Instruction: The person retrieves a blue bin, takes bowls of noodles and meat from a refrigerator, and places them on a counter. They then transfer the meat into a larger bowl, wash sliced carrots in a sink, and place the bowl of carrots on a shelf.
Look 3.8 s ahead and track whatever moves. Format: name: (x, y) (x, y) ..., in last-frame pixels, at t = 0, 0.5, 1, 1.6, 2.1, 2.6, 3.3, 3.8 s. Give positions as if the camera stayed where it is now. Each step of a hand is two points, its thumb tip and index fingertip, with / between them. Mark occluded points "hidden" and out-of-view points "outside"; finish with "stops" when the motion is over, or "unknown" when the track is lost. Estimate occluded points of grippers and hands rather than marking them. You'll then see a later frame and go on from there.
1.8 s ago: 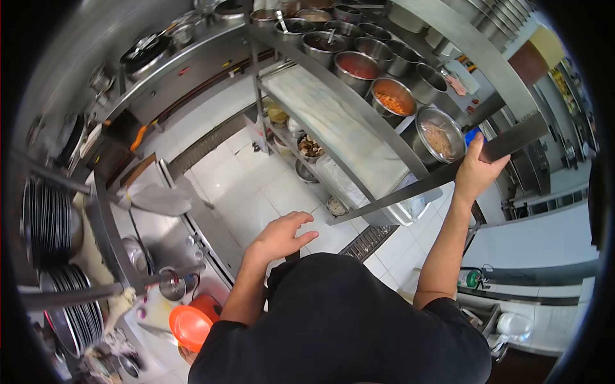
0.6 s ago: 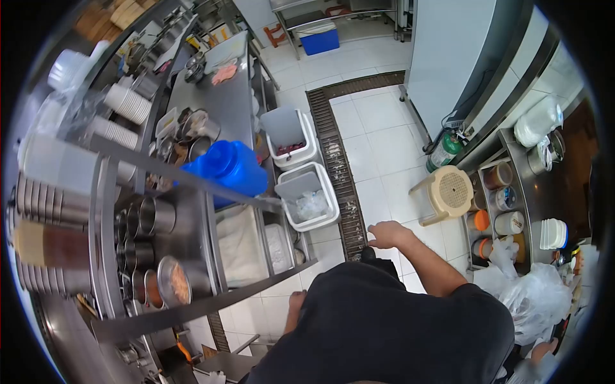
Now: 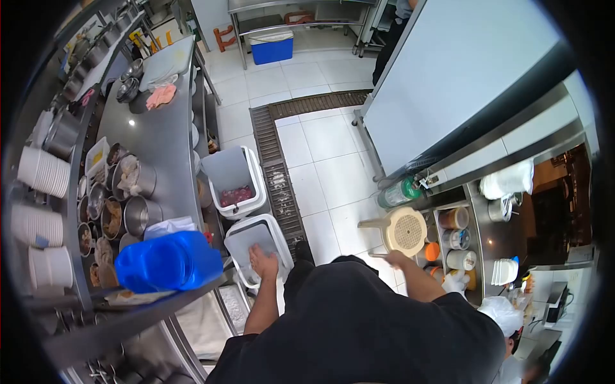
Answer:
grey lid of white storage bin: (252, 245) (255, 227) (252, 213) hidden hidden hidden hidden hidden
left hand: (272, 254)/(255, 243) (271, 237)/(253, 234) (286, 168)/(285, 173) (267, 126)/(268, 131) (271, 56)/(270, 61) (273, 51)/(271, 56) outside outside
right hand: (382, 260)/(386, 260) (382, 221)/(385, 225) (348, 97)/(348, 101) (359, 97)/(360, 99) (343, 70)/(346, 74) (331, 32)/(332, 35) (344, 31)/(344, 31) (344, 27)/(344, 28)

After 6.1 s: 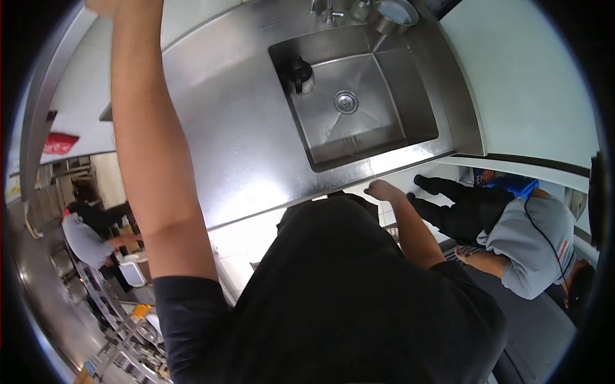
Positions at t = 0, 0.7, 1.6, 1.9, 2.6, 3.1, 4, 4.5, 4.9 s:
glass refrigerator door: (529, 168) (529, 168) (529, 168) (529, 168) (529, 168) (529, 168) (542, 171) (549, 228) (537, 272)

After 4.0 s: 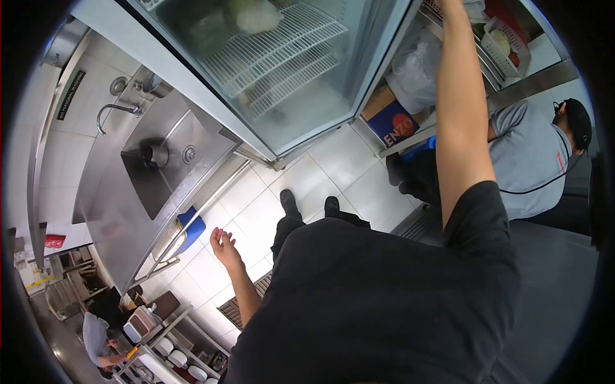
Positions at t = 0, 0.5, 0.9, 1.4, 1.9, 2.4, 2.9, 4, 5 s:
glass refrigerator door: (283, 58) (306, 137) (272, 273) outside (182, 337) (124, 300) (149, 315) (202, 362) (202, 362)
left hand: (224, 233)/(218, 229) (209, 202)/(203, 191) (210, 229)/(212, 222) (236, 348)/(224, 331) (241, 362)/(202, 358) (252, 332)/(232, 318) (287, 345)/(266, 335) (320, 251)/(311, 250) (317, 270)/(310, 266)
right hand: outside (560, 102)/(540, 96) (481, 370)/(494, 331) outside outside outside outside (272, 126)/(269, 127) (290, 118)/(290, 115)

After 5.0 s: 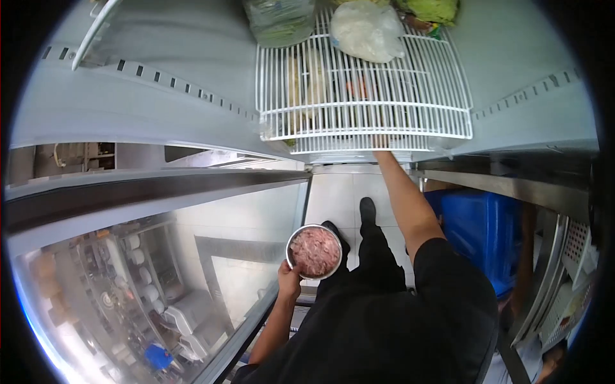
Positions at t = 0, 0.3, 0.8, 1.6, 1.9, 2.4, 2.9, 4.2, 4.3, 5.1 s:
glass refrigerator door: (163, 269) (163, 269) (163, 269) (163, 269) (163, 269) (163, 269) (171, 300) (173, 372) stops
steel bowl of raw meat: (314, 252) (324, 262) (327, 268) (282, 319) (275, 318) (280, 317) (277, 328) (228, 316) (221, 307) (171, 280)
steel cup of sliced carrots: (358, 88) (361, 88) (377, 163) (361, 267) (326, 269) (333, 273) (333, 294) (285, 332) (276, 331) (258, 294)
left hand: (303, 263)/(300, 256) (309, 275)/(306, 265) (309, 281)/(308, 273) (266, 323)/(266, 318) (265, 326)/(263, 321) (267, 325)/(266, 318) (262, 325)/(262, 323) (217, 307)/(218, 304) (211, 300)/(210, 297) (168, 290)/(168, 285)
right hand: (371, 119)/(372, 116) (368, 102)/(368, 100) (385, 171)/(387, 169) (367, 275)/(372, 272) (334, 275)/(339, 269) (340, 280)/(345, 276) (337, 306)/(342, 300) (285, 338)/(288, 333) (278, 337)/(281, 332) (263, 300)/(268, 295)

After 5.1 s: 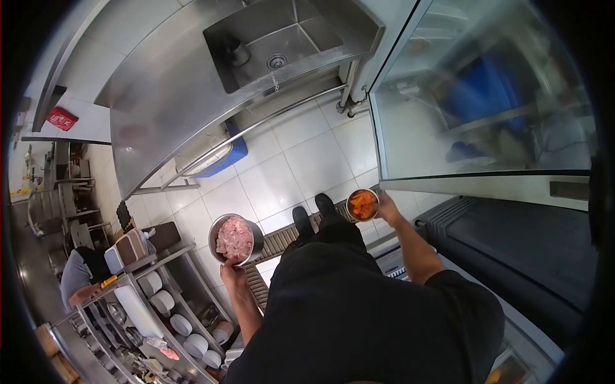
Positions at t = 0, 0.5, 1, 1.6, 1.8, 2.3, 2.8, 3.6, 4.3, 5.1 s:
steel bowl of raw meat: (234, 240) (228, 257) (223, 276) (239, 290) (251, 301) (281, 347) outside outside outside outside
steel cup of sliced carrots: (362, 204) (364, 187) (280, 153) (181, 221) (183, 263) (226, 341) (245, 379) outside outside outside
left hand: (232, 258)/(228, 252) (235, 274)/(230, 274) (236, 286)/(233, 288) (250, 286)/(252, 290) (257, 292)/(262, 296) (288, 344)/(292, 345) outside outside outside outside
right hand: (372, 205)/(374, 200) (371, 188)/(372, 189) (285, 151)/(289, 148) (179, 216)/(177, 214) (179, 258)/(178, 257) (219, 339)/(219, 338) (240, 378)/(239, 377) outside outside outside

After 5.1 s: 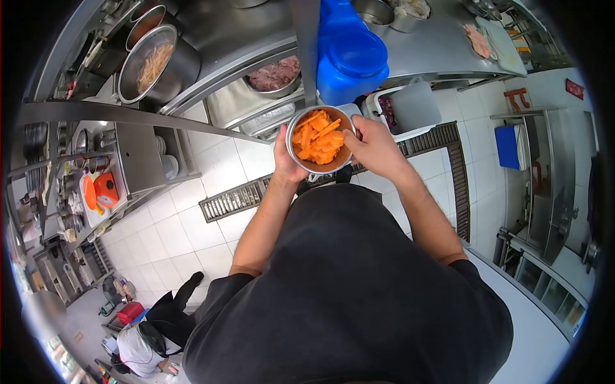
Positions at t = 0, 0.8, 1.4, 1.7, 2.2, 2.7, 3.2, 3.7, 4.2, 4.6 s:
steel cup of sliced carrots: (320, 139) (355, 98) (377, 105) (390, 112) (395, 118) (294, 147) (183, 194) (262, 162) (432, 143) (487, 138)
steel cup of pineapple chunks: (312, 158) (300, 138) (216, 74) (231, 8) (260, 9) (237, 12) (237, 12) (237, 12) hidden hidden
left hand: (279, 124)/(316, 117) (267, 132)/(300, 121) (174, 88)/(219, 55) (180, 10)/(233, 2) (225, 2)/(240, 18) (212, 96)/(211, 93) (153, 185)/(169, 177) (243, 152)/(251, 143) (431, 130)/(429, 127) (491, 125)/(484, 128)
right hand: (344, 134)/(352, 140) (377, 96)/(369, 99) (401, 103)/(391, 104) (414, 113)/(403, 112) (416, 120)/(407, 119) (312, 138)/(307, 142) (192, 182)/(193, 183) (284, 155)/(288, 157) (476, 177)/(467, 183) (459, 227)/(455, 230)

